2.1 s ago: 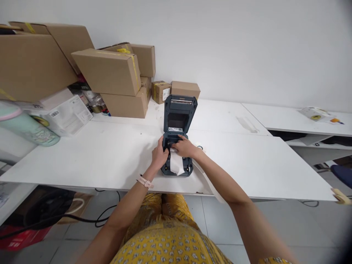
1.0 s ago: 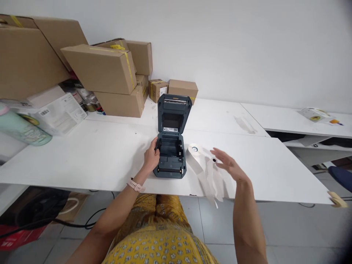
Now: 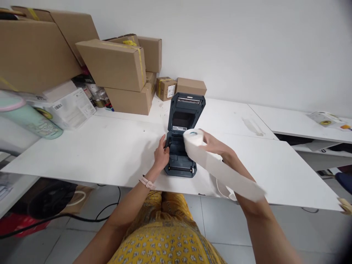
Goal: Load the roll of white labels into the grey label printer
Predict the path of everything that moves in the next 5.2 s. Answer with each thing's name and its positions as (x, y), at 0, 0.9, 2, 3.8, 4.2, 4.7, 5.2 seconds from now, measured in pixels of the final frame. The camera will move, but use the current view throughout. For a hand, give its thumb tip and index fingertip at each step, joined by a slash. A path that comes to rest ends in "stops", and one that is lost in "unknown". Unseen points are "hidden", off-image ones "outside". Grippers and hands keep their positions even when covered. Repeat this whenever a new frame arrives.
grey label printer with hinged lid: (181, 135) (181, 135) (181, 135) (182, 137) (182, 152) stops
large roll of white labels: (193, 149) (178, 147) stops
left hand: (168, 148)/(164, 135) (167, 148)/(164, 135) (168, 146)/(166, 137) (176, 167)/(162, 149) (162, 154)/(158, 145) (176, 159)/(169, 147) (171, 170)/(162, 157)

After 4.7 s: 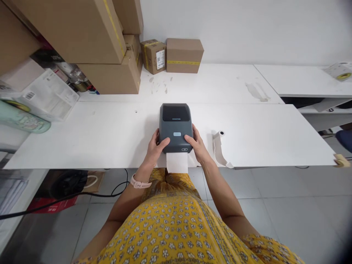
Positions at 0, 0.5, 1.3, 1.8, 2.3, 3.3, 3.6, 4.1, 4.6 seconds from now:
grey label printer with hinged lid: (176, 128) (176, 130) (175, 129) (175, 129) (176, 129) (175, 110) stops
large roll of white labels: (175, 124) (175, 124) (175, 124) (175, 124) (175, 124) (175, 124) (173, 125) (206, 115) (200, 119)
left hand: (169, 138)/(162, 127) (165, 149)/(156, 138) (171, 160)/(167, 169) (162, 140)/(158, 130) (159, 140)/(156, 129) (163, 130)/(161, 123) (162, 130)/(163, 126) stops
right hand: (185, 135)/(191, 123) (186, 135)/(193, 123) (183, 140)/(180, 132) (177, 142)/(175, 139) (196, 142)/(193, 128) (175, 104)/(175, 93) (173, 132)/(165, 120) (206, 122)/(199, 103) (213, 122)/(211, 109)

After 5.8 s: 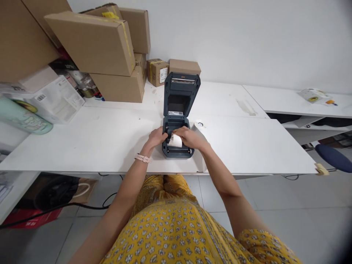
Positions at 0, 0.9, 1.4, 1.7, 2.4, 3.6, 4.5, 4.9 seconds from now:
grey label printer with hinged lid: (178, 118) (178, 118) (178, 118) (178, 118) (178, 118) (178, 119) (179, 134) (179, 133)
left hand: (165, 134)/(166, 132) (165, 134)/(167, 131) (167, 134)/(167, 131) (167, 134)/(167, 131) (170, 133)/(167, 130) (180, 158)/(159, 138) (170, 144)/(158, 137) (171, 143)/(167, 138)
right hand: (178, 137)/(171, 136) (179, 166)/(173, 150) (181, 154)/(174, 152) (182, 158)/(173, 152) (182, 156)/(174, 152) (206, 63)/(189, 71) (188, 142)/(194, 133) (188, 144)/(195, 133)

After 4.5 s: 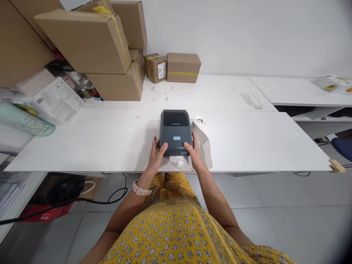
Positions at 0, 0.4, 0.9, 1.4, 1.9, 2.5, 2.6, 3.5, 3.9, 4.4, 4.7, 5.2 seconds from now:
grey label printer with hinged lid: (176, 133) (176, 132) (175, 133) (175, 133) (175, 133) (176, 122) (176, 119) (175, 116) stops
small white paper roll with black core: (175, 135) (175, 135) (175, 135) (175, 135) (175, 135) (175, 135) (175, 135) (175, 134) (193, 135) (214, 136) (210, 135) (210, 135)
left hand: (166, 143)/(156, 136) (168, 143)/(164, 137) (180, 159)/(178, 168) (180, 161)/(176, 171) (154, 142)/(155, 137) (162, 126)/(159, 120) (165, 128)/(160, 122) (162, 131)/(163, 129) (162, 131)/(160, 124) stops
right hand: (185, 141)/(193, 131) (185, 142)/(193, 131) (185, 142)/(192, 131) (182, 145)/(181, 135) (180, 146)/(180, 136) (193, 100)/(198, 83) (190, 90)/(196, 73) (176, 136)/(167, 132) unknown

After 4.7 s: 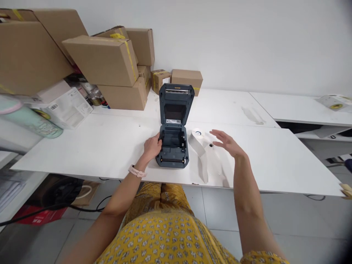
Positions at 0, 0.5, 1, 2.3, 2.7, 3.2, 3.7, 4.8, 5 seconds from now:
large roll of white labels: (197, 136) (200, 131) (171, 137) stops
left hand: (160, 140)/(160, 133) (160, 140)/(161, 133) (160, 140)/(161, 133) (160, 140)/(160, 133) (160, 140)/(160, 134) (160, 140)/(160, 134) (160, 140)/(160, 134) (167, 157)/(159, 143) (167, 158)/(159, 144)
right hand: (213, 142)/(211, 132) (200, 135)/(199, 126) (166, 146)/(167, 135) (164, 174)/(163, 157) (163, 174)/(163, 157) (160, 175)/(161, 158) (160, 176)/(162, 159) (189, 122)/(189, 108) unknown

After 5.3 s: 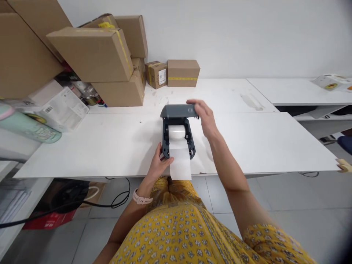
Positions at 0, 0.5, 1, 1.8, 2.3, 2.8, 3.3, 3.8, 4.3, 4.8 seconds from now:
grey label printer with hinged lid: (178, 129) (179, 136) (178, 137) (178, 137) (178, 137) (178, 137) (177, 139) (178, 131) (177, 121) (177, 120)
left hand: (173, 157)/(160, 142) (167, 142)/(157, 137) (170, 144)/(162, 137) (182, 171)/(182, 172) (171, 164)/(170, 167) (170, 152)/(162, 140) (167, 151)/(161, 142) (158, 133)/(161, 124) (166, 137)/(164, 131) unknown
right hand: (195, 105)/(186, 102) (191, 145)/(189, 136) (189, 148)/(195, 135) (190, 148)/(194, 135) (186, 150)/(186, 138) (177, 150)/(177, 145) (194, 147)/(194, 136) (198, 123)/(195, 110) (185, 88)/(189, 76) (176, 140)/(167, 126)

